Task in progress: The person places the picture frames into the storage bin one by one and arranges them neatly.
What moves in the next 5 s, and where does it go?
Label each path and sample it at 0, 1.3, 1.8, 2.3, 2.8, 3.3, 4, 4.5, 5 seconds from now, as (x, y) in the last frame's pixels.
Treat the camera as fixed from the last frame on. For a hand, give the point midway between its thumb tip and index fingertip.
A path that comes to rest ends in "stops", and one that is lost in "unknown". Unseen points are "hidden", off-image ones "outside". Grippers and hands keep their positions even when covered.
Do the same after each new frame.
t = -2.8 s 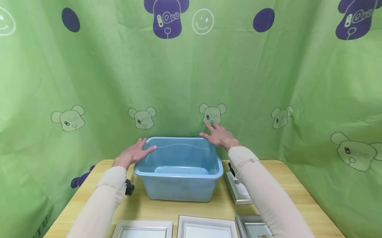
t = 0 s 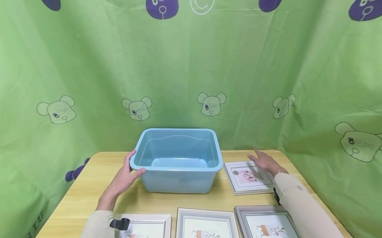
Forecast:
small white picture frame with pink flower print: (249, 177) (249, 177) (249, 175) (248, 175) (249, 173) (249, 171) (247, 167) (244, 164) (245, 160)
right hand: (260, 151) (272, 165) (275, 169) (275, 168) (275, 162) (273, 156) (270, 150) (267, 146) (270, 140)

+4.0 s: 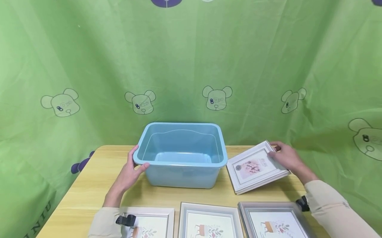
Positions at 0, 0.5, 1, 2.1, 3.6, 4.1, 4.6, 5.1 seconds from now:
small white picture frame with pink flower print: (255, 167) (254, 164) (255, 160) (258, 142) (257, 124) (254, 123) (248, 122) (242, 124)
right hand: (277, 147) (274, 142) (277, 137) (286, 122) (291, 103) (288, 102) (281, 100) (272, 101)

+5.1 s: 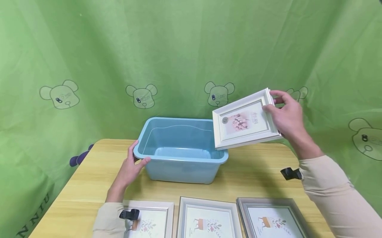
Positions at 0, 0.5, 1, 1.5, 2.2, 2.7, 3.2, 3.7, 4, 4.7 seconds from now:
small white picture frame with pink flower print: (244, 121) (237, 124) (231, 126) (227, 128) (224, 131) (219, 135) (217, 136) (215, 138) (214, 140) (213, 143)
right hand: (275, 99) (264, 102) (256, 102) (248, 105) (241, 107) (234, 111) (230, 113) (226, 116) (224, 118) (223, 123)

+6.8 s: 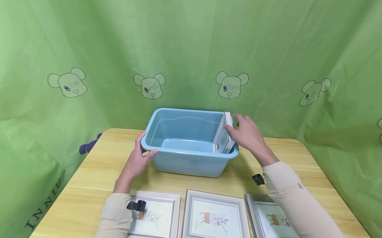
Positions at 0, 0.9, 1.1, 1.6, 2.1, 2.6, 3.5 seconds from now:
right hand: (238, 120) (244, 129) (247, 132) (255, 143) (261, 158) (264, 165) (274, 184)

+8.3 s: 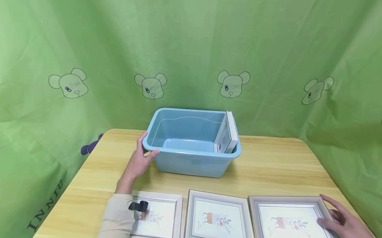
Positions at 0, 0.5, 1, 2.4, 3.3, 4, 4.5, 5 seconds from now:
gray picture frame with deer print: (289, 223) (292, 222) (297, 217) (294, 175) (287, 147) (275, 132) (266, 125) (252, 121)
right hand: (326, 202) (329, 197) (335, 190) (336, 148) (333, 120) (323, 105) (310, 97) (291, 93)

